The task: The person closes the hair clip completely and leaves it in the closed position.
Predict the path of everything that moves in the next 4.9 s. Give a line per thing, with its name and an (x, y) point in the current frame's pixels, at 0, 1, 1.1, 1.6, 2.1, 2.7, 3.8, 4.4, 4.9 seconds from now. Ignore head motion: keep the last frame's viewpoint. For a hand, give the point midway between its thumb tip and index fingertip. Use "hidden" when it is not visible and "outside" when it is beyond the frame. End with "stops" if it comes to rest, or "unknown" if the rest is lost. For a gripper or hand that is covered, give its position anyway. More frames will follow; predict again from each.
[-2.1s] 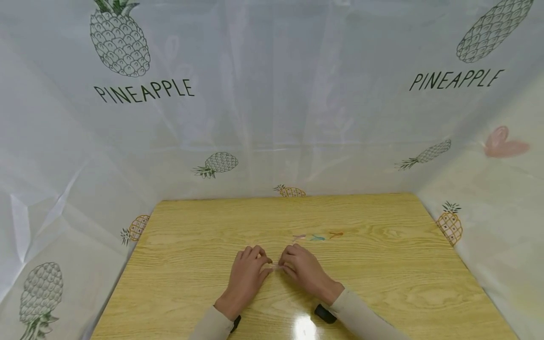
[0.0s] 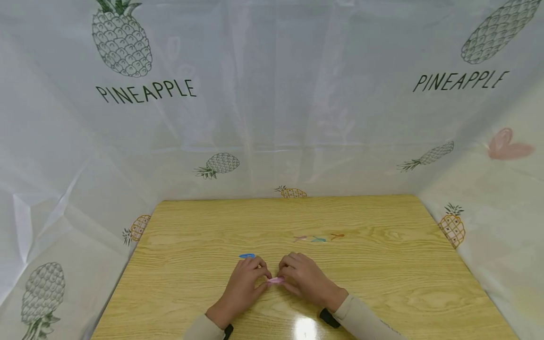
pink snap hair clip: (275, 280) (269, 263) (268, 261) (266, 257) (265, 256) (265, 256) hidden (264, 257) (264, 257)
left hand: (272, 289) (266, 269) (265, 267) (264, 263) (266, 261) (267, 261) (291, 249) (296, 248) (299, 248)
right hand: (279, 286) (273, 267) (272, 266) (269, 260) (268, 259) (268, 260) (297, 241) (303, 240) (305, 240)

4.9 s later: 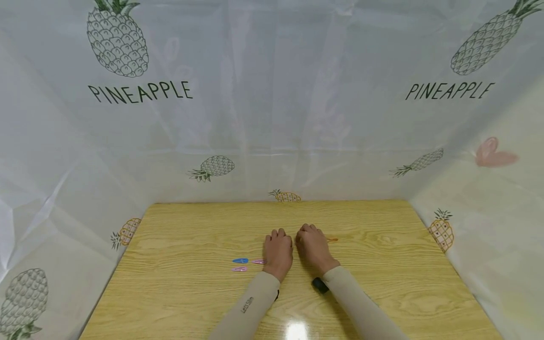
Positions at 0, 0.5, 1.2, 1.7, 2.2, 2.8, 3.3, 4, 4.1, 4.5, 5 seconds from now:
pink snap hair clip: (294, 243) (289, 247) (278, 256) (275, 263) (274, 267) (274, 274) (273, 275) (272, 275) (272, 274) (267, 272) (263, 271)
left hand: (293, 252) (288, 251) (276, 264) (271, 269) (269, 274) (270, 281) (270, 282) (269, 282) (268, 281) (262, 279) (259, 278)
right hand: (299, 244) (294, 252) (284, 262) (280, 269) (278, 273) (279, 281) (278, 281) (275, 280) (274, 279) (269, 278) (265, 276)

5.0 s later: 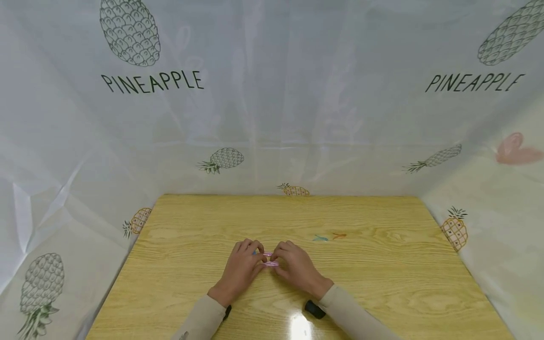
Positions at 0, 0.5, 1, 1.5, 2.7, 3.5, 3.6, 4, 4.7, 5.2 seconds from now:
left hand: (267, 270) (263, 266) (263, 266) (264, 265) (283, 259) (300, 253) (301, 252) (308, 248) (315, 247) (319, 247)
right hand: (273, 269) (269, 264) (269, 264) (269, 264) (297, 252) (327, 244) stops

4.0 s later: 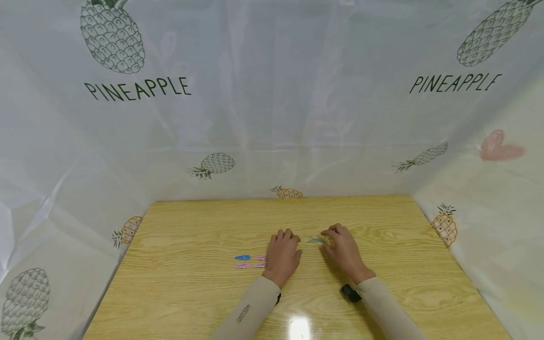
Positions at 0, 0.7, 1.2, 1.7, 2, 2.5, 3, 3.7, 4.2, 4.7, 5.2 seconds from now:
turquoise snap hair clip: (315, 240) (315, 240) (315, 241) (313, 244) (308, 249) (299, 255) (293, 260) (287, 266) (283, 272) (281, 277) (281, 281)
left hand: (303, 251) (309, 249) (313, 249) (311, 251) (305, 252) (294, 261) (290, 264) (283, 273) (280, 281) (277, 286) (277, 290)
right hand: (324, 244) (324, 245) (324, 246) (321, 250) (316, 255) (305, 262) (299, 265) (293, 272) (289, 279) (288, 285) (287, 288)

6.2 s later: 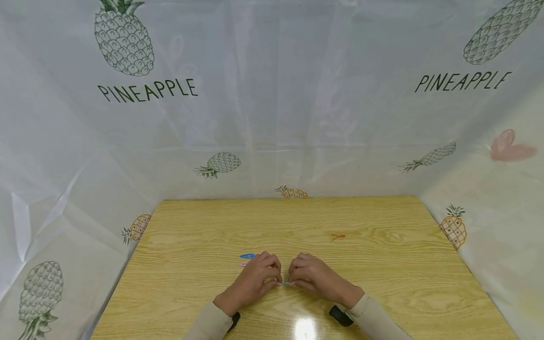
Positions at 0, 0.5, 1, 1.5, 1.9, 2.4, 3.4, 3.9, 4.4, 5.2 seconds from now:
turquoise snap hair clip: (286, 282) (287, 278) (286, 277) (286, 272) (287, 267) (285, 261) (286, 257) (286, 257) (287, 257) hidden
left hand: (282, 290) (283, 288) (283, 286) (285, 280) (284, 275) (282, 267) (286, 264) (286, 264) (289, 263) (312, 255)
right hand: (292, 290) (292, 285) (291, 283) (292, 279) (292, 274) (289, 267) (289, 263) (290, 263) (292, 261) (325, 244)

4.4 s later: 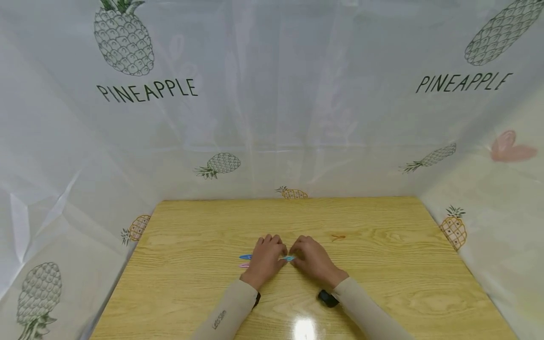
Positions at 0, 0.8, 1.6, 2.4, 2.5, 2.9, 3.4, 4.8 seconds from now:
orange snap hair clip: (337, 237) (337, 237) (337, 237) (339, 237) (338, 237) (337, 241) (327, 249) (297, 265)
left hand: (289, 263) (312, 255) (327, 251) (335, 253) (336, 253) (337, 253) (327, 255) (296, 270)
right hand: (292, 262) (325, 245) (346, 241) (345, 243) (345, 244) (344, 248) (333, 254) (304, 271)

